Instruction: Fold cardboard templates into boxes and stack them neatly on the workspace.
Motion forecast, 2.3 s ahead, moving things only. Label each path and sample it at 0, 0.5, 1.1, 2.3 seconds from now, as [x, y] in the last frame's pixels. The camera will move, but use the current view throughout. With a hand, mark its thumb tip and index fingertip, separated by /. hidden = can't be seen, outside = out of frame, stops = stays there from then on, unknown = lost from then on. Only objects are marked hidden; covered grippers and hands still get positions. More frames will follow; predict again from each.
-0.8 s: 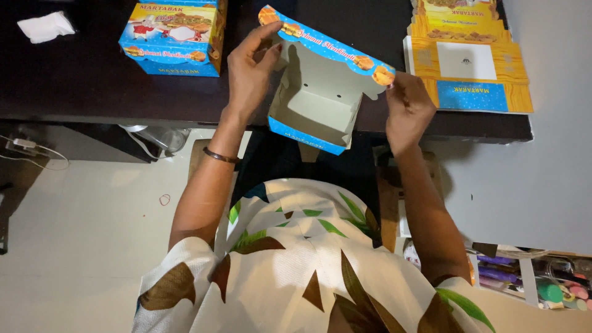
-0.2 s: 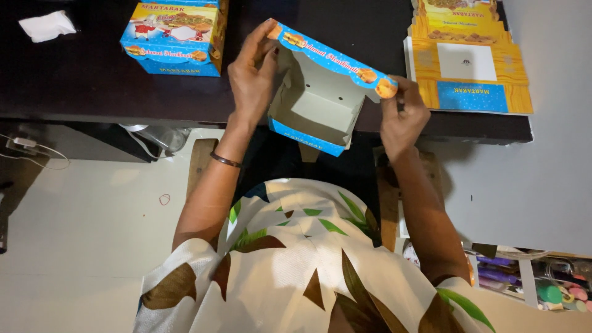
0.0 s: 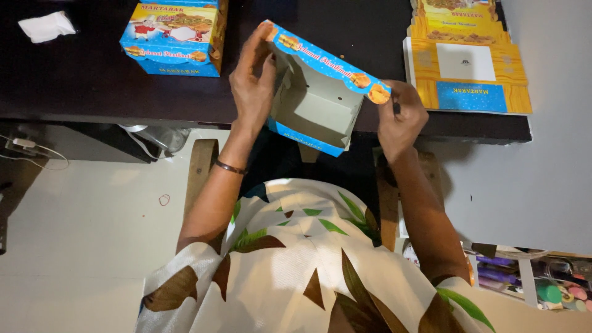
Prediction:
blue and yellow cardboard box: [320, 91] [303, 95] [294, 94] [300, 96]
left hand: [268, 60]/[267, 28] [318, 100]/[320, 101] [306, 108]/[309, 109] [322, 133]/[327, 124]
right hand: [383, 88]/[382, 85] [364, 100]/[355, 96] [357, 106]/[347, 96] [333, 120]/[335, 96]

